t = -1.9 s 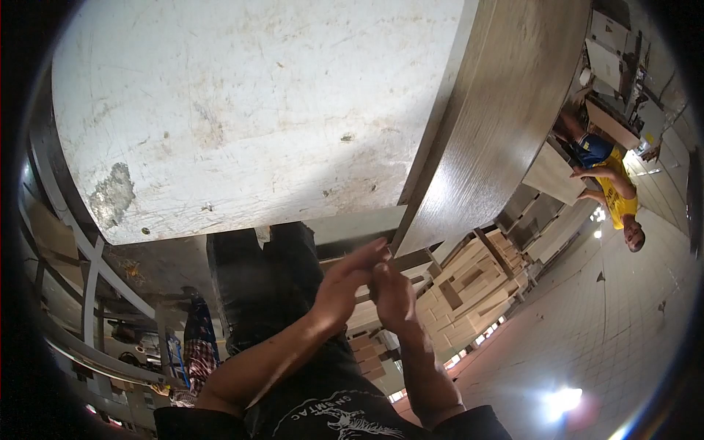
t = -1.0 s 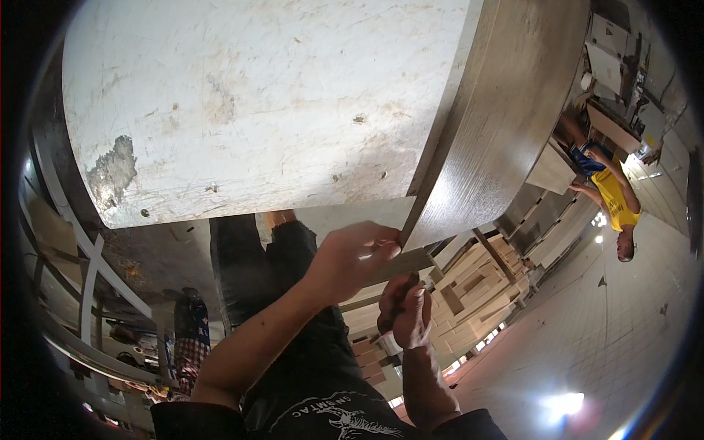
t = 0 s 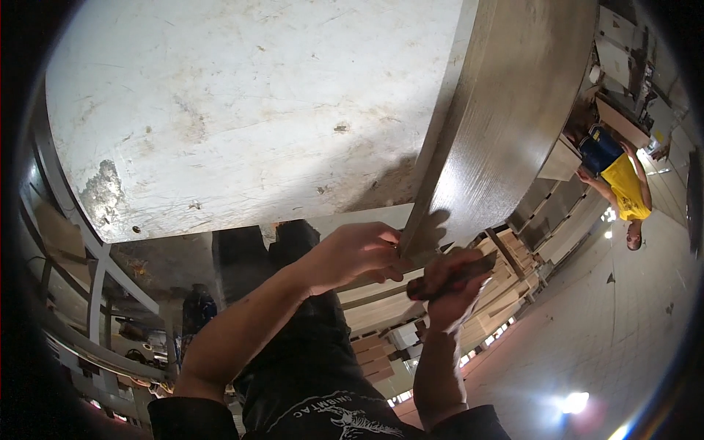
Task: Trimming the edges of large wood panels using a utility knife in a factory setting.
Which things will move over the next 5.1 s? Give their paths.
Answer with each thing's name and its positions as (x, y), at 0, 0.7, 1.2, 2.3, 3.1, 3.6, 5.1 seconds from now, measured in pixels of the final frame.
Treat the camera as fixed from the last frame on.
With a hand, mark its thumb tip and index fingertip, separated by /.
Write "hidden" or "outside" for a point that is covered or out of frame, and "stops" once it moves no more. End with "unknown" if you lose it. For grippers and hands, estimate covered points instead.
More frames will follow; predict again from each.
red and black utility knife: (449, 279) (448, 259) (452, 255) (448, 256) (447, 258) (447, 261) (366, 276)
left hand: (399, 253)/(399, 247) (395, 244)/(396, 246) (405, 238)/(403, 241) (397, 249)/(399, 242) (395, 240)/(401, 237) (396, 254)/(396, 249) (507, 73)/(536, 40)
right hand: (497, 277)/(447, 258) (474, 240)/(434, 237) (477, 235)/(441, 234) (479, 239)/(443, 235) (479, 235)/(445, 235) (477, 234)/(442, 239) (367, 282)/(368, 259)

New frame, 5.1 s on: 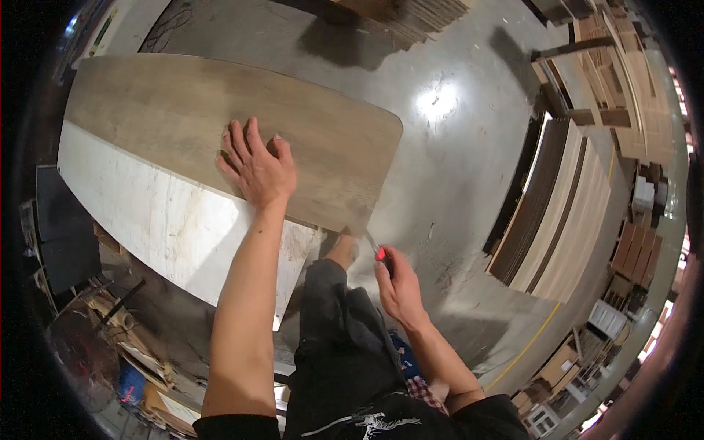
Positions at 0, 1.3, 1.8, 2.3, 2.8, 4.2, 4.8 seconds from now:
red and black utility knife: (382, 256) (380, 235) (404, 164) (417, 146) (403, 210) (401, 182) (415, 165)
right hand: (377, 261)/(381, 246) (375, 241)/(381, 229) (404, 166)/(409, 159) (415, 148)/(420, 138) (398, 210)/(401, 200) (400, 187)/(404, 179) (417, 173)/(419, 158)

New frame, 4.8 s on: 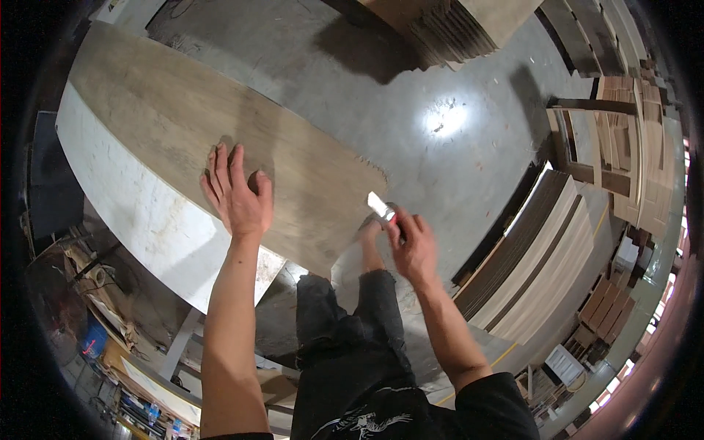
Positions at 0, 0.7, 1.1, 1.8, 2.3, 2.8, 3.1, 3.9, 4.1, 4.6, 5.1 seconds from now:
red and black utility knife: (392, 218) (401, 197) (413, 188) (306, 111) (491, 177) (460, 108) (396, 95) (319, 102) (298, 95) (231, 60) (223, 54)
left hand: (256, 173)/(238, 144) (255, 173)/(236, 144) (255, 173)/(237, 145) (255, 180)/(237, 151) (273, 175)/(249, 153) (391, 155)/(379, 136) (240, 194)/(214, 207) (240, 193)/(213, 203) (240, 194)/(213, 204) (239, 194)/(212, 204) (251, 198)/(217, 207)
right hand: (392, 226)/(397, 211) (400, 208)/(402, 193) (413, 195)/(413, 183) (310, 118)/(310, 106) (485, 163)/(483, 172) (453, 99)/(448, 104) (403, 102)/(395, 101) (320, 111)/(314, 100) (299, 104)/(294, 93) (222, 65)/(229, 56) (214, 62)/(219, 49)

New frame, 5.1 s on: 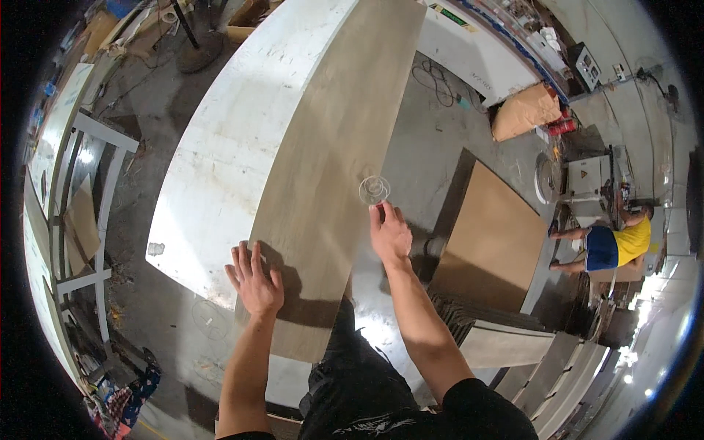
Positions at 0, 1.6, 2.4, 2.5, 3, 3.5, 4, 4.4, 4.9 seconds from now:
red and black utility knife: (381, 207) (425, 15) (489, 141) (491, 133) (444, 13) (436, 2) (448, 8) (445, 16) (436, 10)
long wood-grain panel: (330, 159) (330, 159) (346, 91) (354, 91) (368, 61) (388, 29) stops
left hand: (271, 270)/(255, 242) (281, 221)/(264, 213) (376, 17)/(358, 6) (379, 15)/(361, 4) (378, 1)/outside outside unknown
right hand: (374, 205)/(385, 197) (428, 10)/(424, 16) (488, 123)/(483, 133) (487, 115)/(482, 125) (443, 12)/(439, 15) (435, 2)/(433, 4) (450, 8)/(449, 9) (449, 14)/(449, 17) (442, 10)/(441, 12)

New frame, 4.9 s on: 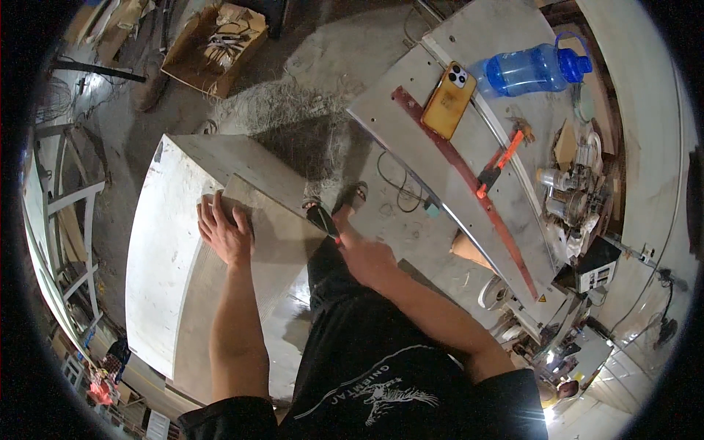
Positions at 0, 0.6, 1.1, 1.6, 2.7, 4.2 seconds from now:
red and black utility knife: (338, 240) (352, 223) (359, 227) (344, 246) (361, 223) (337, 251)
right hand: (345, 248)/(349, 241) (351, 231)/(357, 223) (350, 228)/(353, 222) (337, 246)/(339, 237) (339, 221)/(344, 228) (345, 223)/(342, 223)

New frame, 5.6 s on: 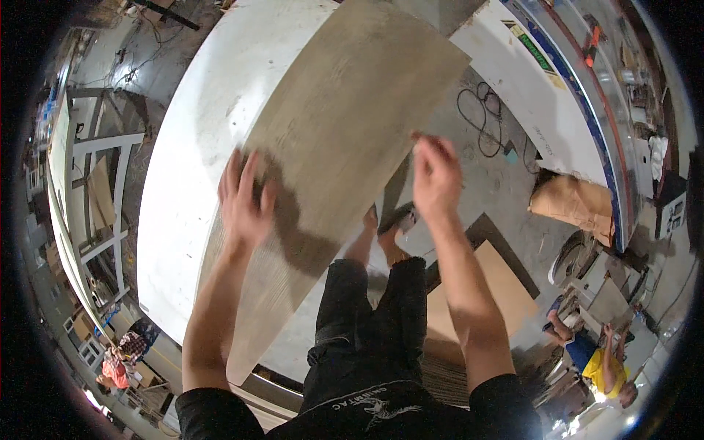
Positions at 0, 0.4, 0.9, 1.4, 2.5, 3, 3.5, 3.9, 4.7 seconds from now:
red and black utility knife: (418, 203) (369, 266) (325, 317) (314, 333) (271, 381) (263, 390) (257, 391) (249, 395) (229, 383)
left hand: (266, 185)/(254, 153) (223, 287)/(206, 267) (224, 284)/(208, 265) (226, 280)/(209, 262) (217, 346)/(210, 338) (216, 343)/(211, 336) (225, 350)/(227, 348) (223, 360)/(237, 366) (228, 360)/(239, 368)
right hand: (417, 153)/(416, 141) (398, 176)/(396, 163) (304, 310)/(298, 306) (297, 324)/(290, 316) (252, 374)/(245, 371) (249, 384)/(241, 381) (242, 383)/(238, 381) (242, 385)/(243, 384) (231, 373)/(236, 377)

